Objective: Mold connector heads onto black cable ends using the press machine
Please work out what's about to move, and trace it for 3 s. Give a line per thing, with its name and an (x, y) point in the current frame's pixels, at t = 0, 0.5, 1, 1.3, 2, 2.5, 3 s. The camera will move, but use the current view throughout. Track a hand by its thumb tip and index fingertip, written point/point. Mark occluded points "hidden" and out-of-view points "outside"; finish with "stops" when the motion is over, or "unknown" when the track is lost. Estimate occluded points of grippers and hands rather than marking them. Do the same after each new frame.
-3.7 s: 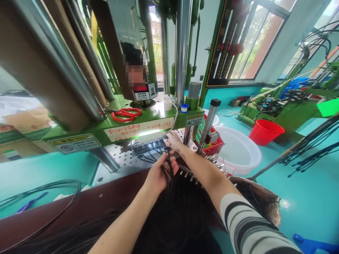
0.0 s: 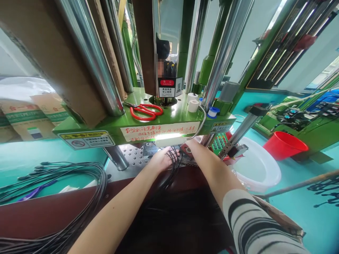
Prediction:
left hand: (170, 147)/(174, 148) (156, 150)/(154, 146) (161, 144)/(157, 143) (158, 147)/(158, 143) (166, 146)/(167, 147) (164, 144)/(167, 144) (166, 146)/(165, 146)

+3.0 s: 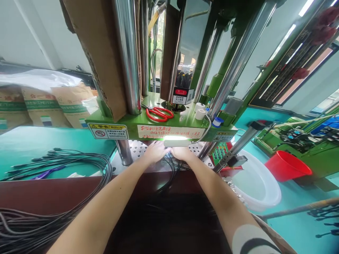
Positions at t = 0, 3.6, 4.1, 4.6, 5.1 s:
right hand: (170, 147)/(170, 145) (227, 239)/(227, 231) (226, 239)/(228, 231) (231, 243)/(226, 226) outside/(229, 233)

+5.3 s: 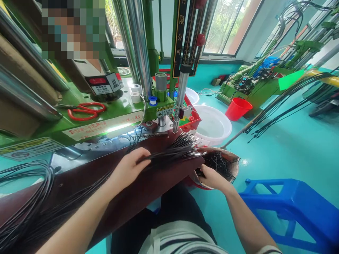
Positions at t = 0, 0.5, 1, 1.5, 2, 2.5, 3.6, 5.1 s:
bunch of black cables: (162, 155) (163, 153) (179, 148) (182, 146) (184, 147) (197, 154) (191, 157) (152, 175)
left hand: (150, 161)/(150, 160) (149, 164)/(148, 164) (174, 146)/(170, 153) (175, 149)/(172, 155) (175, 152)/(173, 155) (191, 154)/(190, 163) (181, 156)/(179, 161) (155, 159)/(156, 163)
right hand: (200, 177)/(195, 169) (181, 145)/(176, 136) (187, 142)/(188, 139) (196, 138)/(198, 143) (207, 132)/(203, 133) (207, 142)/(200, 141) (206, 151)/(199, 149) (153, 139)/(148, 137)

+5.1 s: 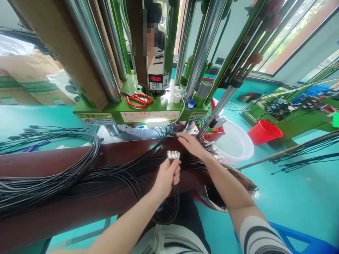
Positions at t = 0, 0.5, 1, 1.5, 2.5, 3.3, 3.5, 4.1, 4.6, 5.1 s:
bunch of black cables: (174, 173) (171, 178) (178, 185) (176, 188) (175, 187) (170, 190) (172, 189) stops
metal connector holder bar: (177, 136) (181, 146) (188, 152) (186, 152) (185, 155) (183, 152) (182, 154) (179, 156) (181, 156) (177, 155)
left hand: (180, 159)/(179, 163) (180, 164)/(176, 166) (193, 170)/(187, 174) (192, 173)/(184, 176) (189, 169)/(182, 173) (176, 162)/(172, 166) (184, 164)/(179, 170) (183, 166)/(181, 171) (172, 158)/(174, 162) (179, 161)/(174, 167)
right hand: (180, 140)/(175, 136) (190, 156)/(189, 157) (196, 161)/(187, 159) (194, 164)/(186, 159) (193, 166)/(187, 157) (192, 166)/(187, 157) (191, 167)/(186, 158) (190, 169)/(183, 160) stops

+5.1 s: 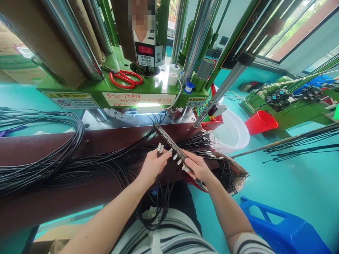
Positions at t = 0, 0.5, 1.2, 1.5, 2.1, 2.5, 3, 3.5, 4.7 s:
bunch of black cables: (165, 181) (164, 182) (164, 179) (163, 179) (164, 177) (162, 177) (164, 176) (172, 153) (166, 149)
metal connector holder bar: (172, 144) (171, 145) (171, 146) (169, 147) (167, 147) (165, 149) (170, 151) (165, 136) (165, 134)
left hand: (173, 150)/(168, 156) (172, 149)/(168, 155) (167, 146)/(162, 151) (165, 145)/(160, 151) (161, 144)/(156, 155) (159, 145)/(153, 157) (153, 145)/(156, 150) (140, 134)/(141, 137) (146, 133)/(145, 136)
right hand: (184, 159)/(178, 149) (183, 161)/(178, 150) (184, 160)/(177, 150) (182, 162)/(176, 151) (183, 161)/(176, 152) (180, 163)/(173, 153) (188, 166)/(181, 154) (182, 138)/(176, 137) (148, 97)/(148, 95)

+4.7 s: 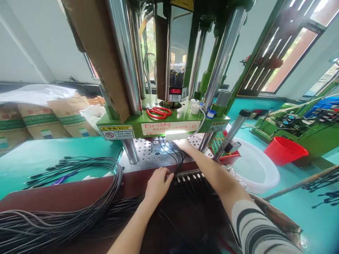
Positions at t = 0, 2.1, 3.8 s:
bunch of black cables: (177, 158) (189, 170) (125, 169)
metal connector holder bar: (167, 140) (166, 144) (180, 163)
left hand: (172, 173)/(170, 176) (189, 160)/(195, 160) (115, 159)/(114, 164)
right hand: (171, 140)/(170, 138) (185, 135)/(183, 137) (207, 171)/(198, 168)

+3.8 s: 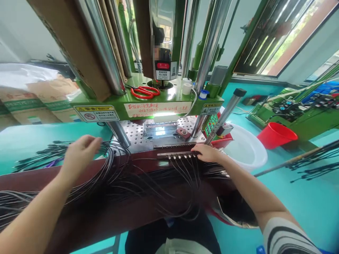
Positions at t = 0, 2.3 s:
bunch of black cables: (186, 172) (173, 142)
metal connector holder bar: (176, 154) (163, 126)
left hand: (102, 142)/(101, 147) (156, 130)/(154, 128)
right hand: (198, 153)/(191, 151) (173, 124)/(172, 125)

